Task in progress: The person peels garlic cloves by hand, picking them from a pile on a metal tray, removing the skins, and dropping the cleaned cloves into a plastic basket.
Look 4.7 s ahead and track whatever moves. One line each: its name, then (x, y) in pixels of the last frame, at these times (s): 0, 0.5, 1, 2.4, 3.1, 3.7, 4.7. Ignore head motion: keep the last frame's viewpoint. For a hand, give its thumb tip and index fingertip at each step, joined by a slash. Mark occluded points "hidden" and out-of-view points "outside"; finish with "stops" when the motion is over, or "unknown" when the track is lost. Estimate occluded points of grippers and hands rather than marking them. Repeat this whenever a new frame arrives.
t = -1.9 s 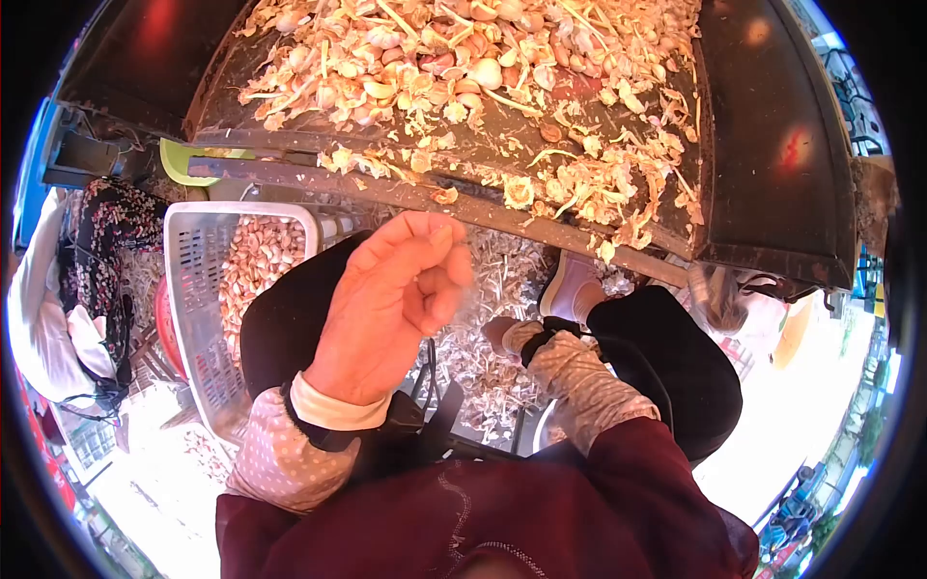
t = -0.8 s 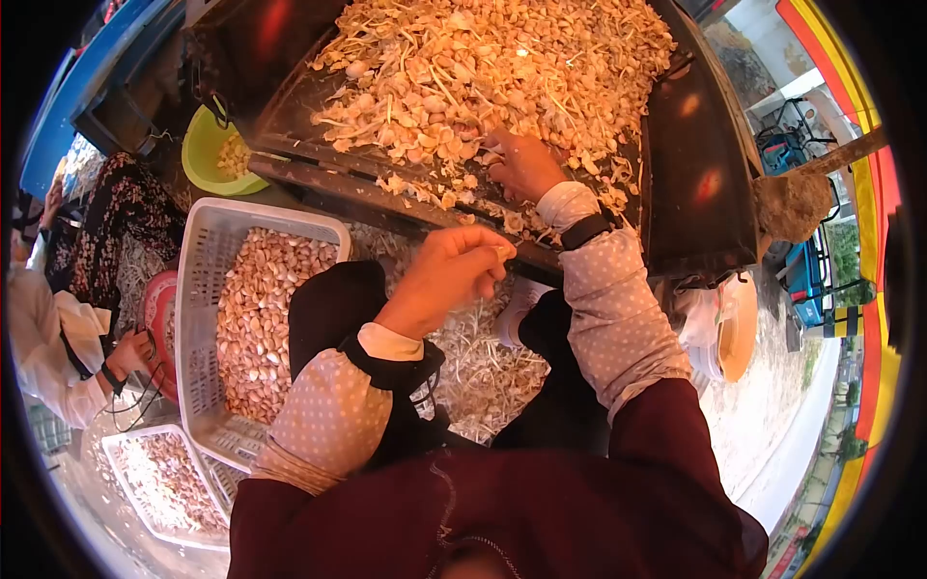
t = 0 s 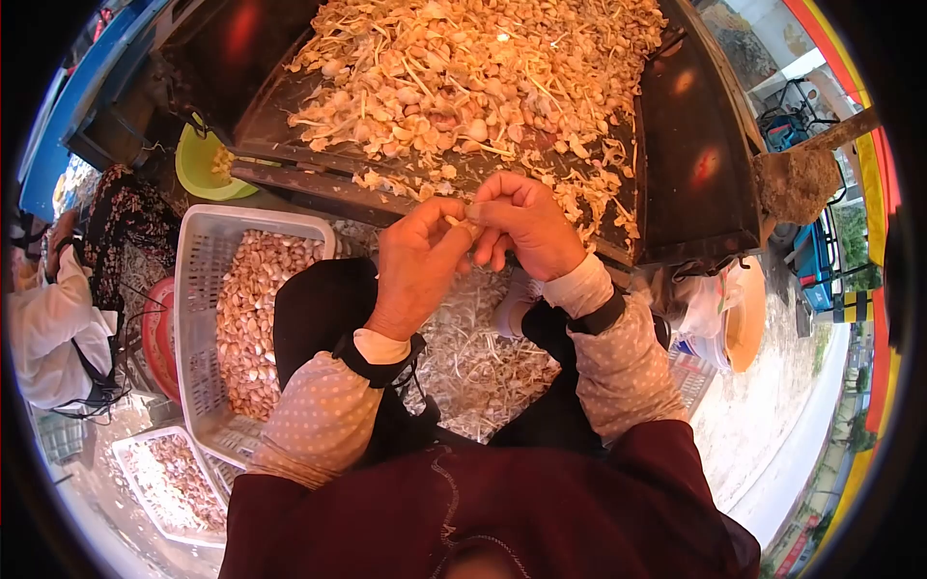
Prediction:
small garlic clove: (463, 221) (437, 212) hidden hidden hidden hidden hidden
garlic clove: hidden hidden hidden (448, 191) (527, 471) (474, 470) (205, 269)
left hand: (469, 225)/(473, 220) (427, 211)/(440, 206) (439, 221)/(453, 215) (431, 203)/(435, 174) (507, 416)/(508, 389) (461, 473)/(447, 463) (198, 270)/(209, 246)
right hand: (475, 208)/(476, 208) (449, 156)/(440, 153) (463, 149)/(464, 135) (451, 181)/(454, 182) (558, 406)/(523, 401) (511, 517)/(493, 481) (388, 154)/(394, 147)

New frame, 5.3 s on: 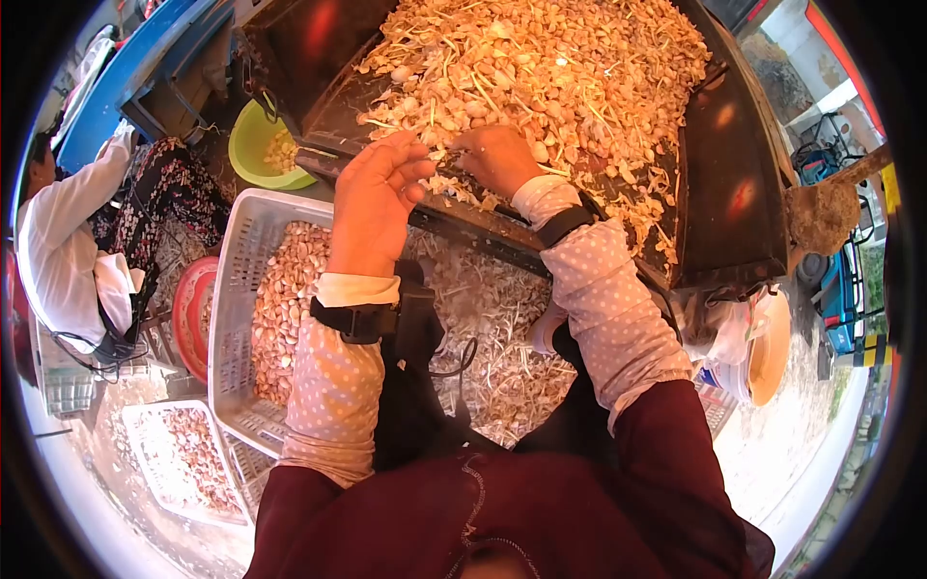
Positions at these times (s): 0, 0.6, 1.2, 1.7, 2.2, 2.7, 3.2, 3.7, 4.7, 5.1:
garlic clove: hidden (477, 183) (622, 436) (572, 423) (344, 293) hidden hidden hidden hidden hidden
left hand: (400, 146)/(409, 137) (478, 190)/(479, 164) (592, 425)/(630, 411) (526, 505)/(520, 486) (339, 313)/(339, 287) (232, 305)/(229, 287) (441, 148)/(461, 135) (500, 192)/(508, 188) (501, 177)/(507, 179) (501, 187)/(507, 187)
right hand: (459, 162)/(461, 150) (478, 155)/(479, 165) (691, 449)/(668, 440) (680, 467)/(676, 468) (366, 278)/(357, 268) (488, 165)/(482, 150) (563, 176)/(549, 153) (550, 178)/(553, 176) (515, 183)/(509, 174) (528, 190)/(507, 180)

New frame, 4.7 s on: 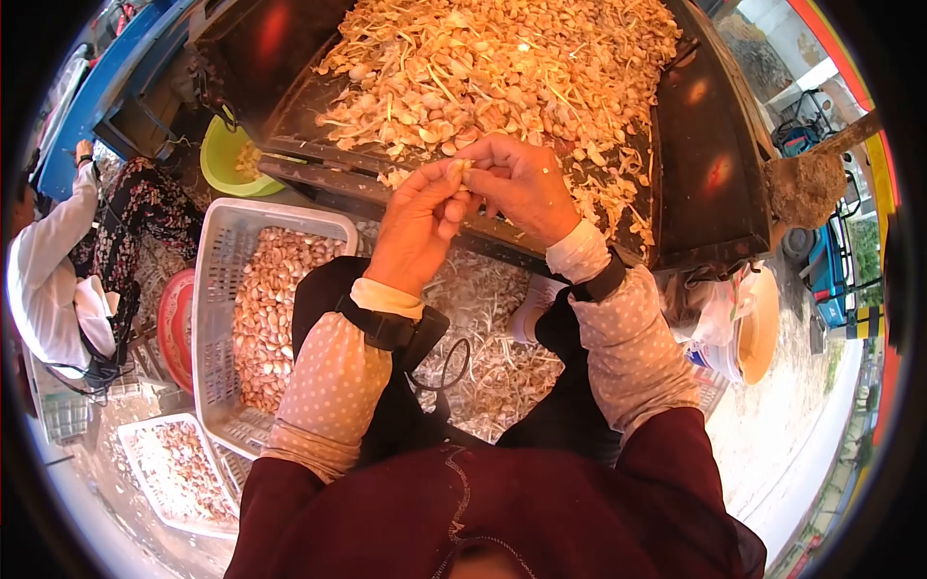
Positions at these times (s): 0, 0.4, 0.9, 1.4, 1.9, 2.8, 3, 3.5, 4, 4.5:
garlic clove: (461, 172) (469, 185) (467, 205) hidden hidden hidden hidden hidden hidden hidden
garlic clove with papery skin: hidden hidden hidden hidden hidden hidden hidden (474, 159) (477, 169) (474, 186)
left hand: (452, 169)/(459, 169) (451, 179)/(459, 178) (453, 189)/(468, 184) (414, 201)/(444, 182) (429, 189)/(436, 178) (450, 169)/(462, 167) (450, 170)/(463, 167) (454, 158)/(468, 152) (473, 172)/(479, 176) (468, 182)/(472, 179)
right hand: (466, 173)/(460, 164) (478, 180)/(457, 171) (475, 185)/(471, 190) (305, 262)/(299, 208) (713, 339)/(716, 333) (509, 149)/(509, 134) (515, 143)/(513, 128) (491, 159)/(476, 153) (488, 163)/(479, 162) (486, 167)/(483, 173)

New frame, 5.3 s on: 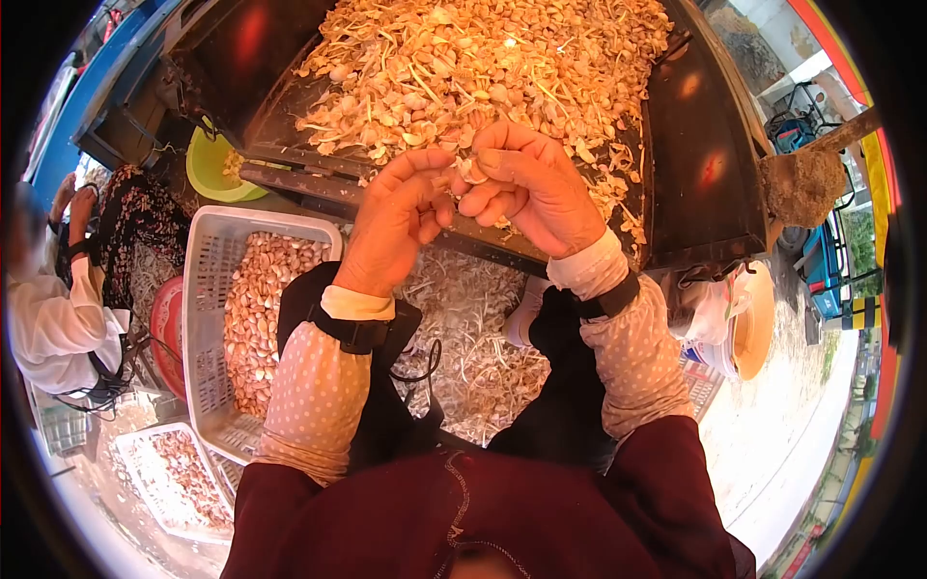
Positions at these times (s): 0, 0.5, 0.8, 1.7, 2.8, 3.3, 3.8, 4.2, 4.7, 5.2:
garlic clove with papery skin: (471, 169) hidden hidden (481, 129) (450, 199) (496, 244) (502, 258) (523, 267) (479, 298) (380, 364)
garlic clove: hidden hidden hidden hidden (422, 187) (439, 206) (453, 215) (472, 238) (415, 281) (294, 379)
left hand: (440, 176)/(448, 158) (481, 234)/(494, 228) (475, 232)/(489, 228) (459, 216)/(471, 215) (424, 205)/(426, 181) (427, 218)/(426, 174) (439, 223)/(452, 193) (473, 266)/(462, 216) (511, 550)/(546, 569) (383, 414)/(377, 355)
right hand: (494, 147)/(480, 151) outside (650, 551)/(641, 554) (492, 93)/(464, 94) (427, 168)/(426, 173) (462, 206)/(427, 190) (470, 226)/(443, 194) (492, 231)/(468, 217) (659, 562)/(616, 552) (256, 427)/(266, 428)

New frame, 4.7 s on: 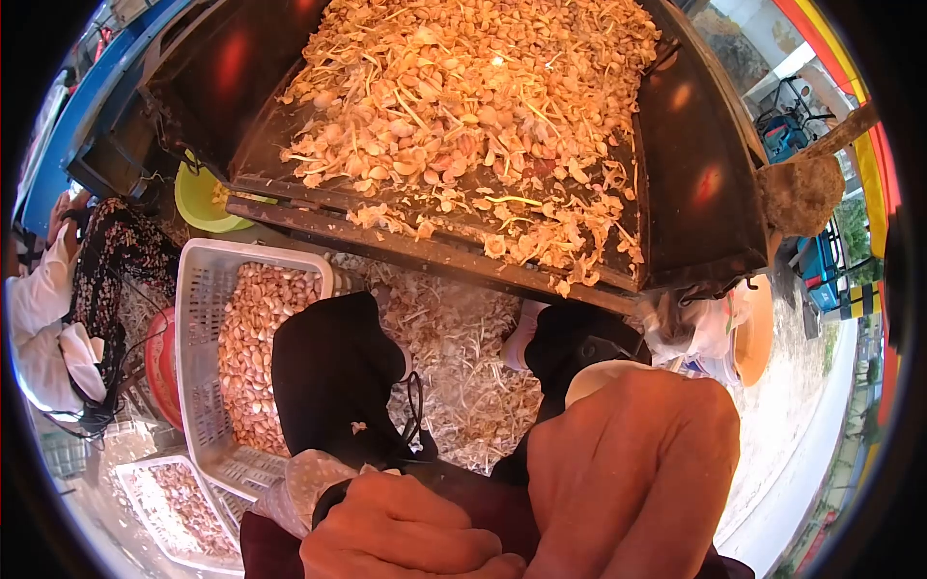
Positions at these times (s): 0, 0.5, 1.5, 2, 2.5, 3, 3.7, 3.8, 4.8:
garlic clove with papery skin: (478, 378) (375, 484) hidden hidden hidden hidden hidden hidden hidden
garlic clove: (407, 361) (288, 494) hidden hidden hidden hidden hidden hidden hidden
garlic clove with dry stem: hidden hidden hidden (476, 200) (460, 214) hidden hidden hidden hidden
garlic clove: hidden hidden hidden hidden hidden hidden (487, 175) (472, 191) (455, 206)
left hand: outside (383, 487)/(371, 435) (431, 210)/(441, 204) (478, 220)/(480, 199) (452, 212)/(454, 213) (497, 308)/(504, 293) (485, 244)/(483, 232) (466, 217)/(466, 210) (439, 220)/(446, 196)
right hand: outside (257, 536)/(268, 536) (504, 180)/(508, 177) (487, 200)/(468, 178) (483, 216)/(476, 200) (338, 320)/(306, 301) (497, 185)/(497, 170) (486, 198)/(483, 180) (483, 186)/(460, 185)

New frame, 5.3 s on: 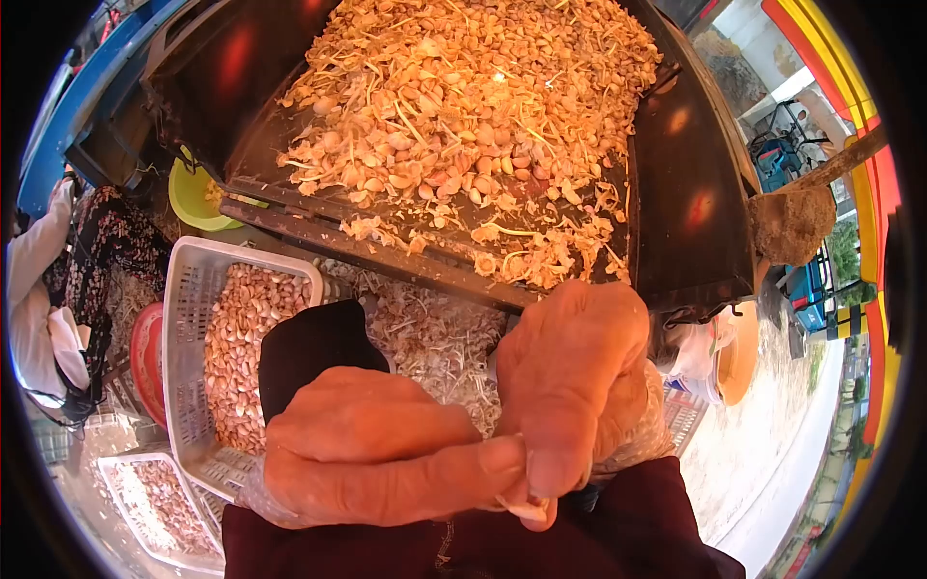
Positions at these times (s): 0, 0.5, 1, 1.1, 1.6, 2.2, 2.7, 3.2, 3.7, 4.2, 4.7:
garlic clove: (524, 504) (470, 411) (424, 323) (280, 344) hidden hidden hidden hidden hidden hidden hidden
garlic clove: hidden hidden hidden hidden hidden (446, 255) (476, 321) (438, 333) (394, 346) (346, 359) (182, 402)
left hand: (479, 453)/(512, 440) outside (382, 283)/(397, 250) (366, 283)/(377, 250) (414, 245)/(431, 237) (443, 248)/(452, 216) (449, 337)/(448, 288) outside outside (343, 377)/(321, 323) (327, 283)/(344, 249)
right hand: (578, 488)/(554, 471) outside (421, 341)/(385, 281) (289, 386)/(251, 315) (541, 163)/(534, 155) (510, 176)/(495, 167) (499, 317)/(475, 293) outside/(622, 540) outside (375, 366)/(325, 318) (217, 412)/(181, 387)

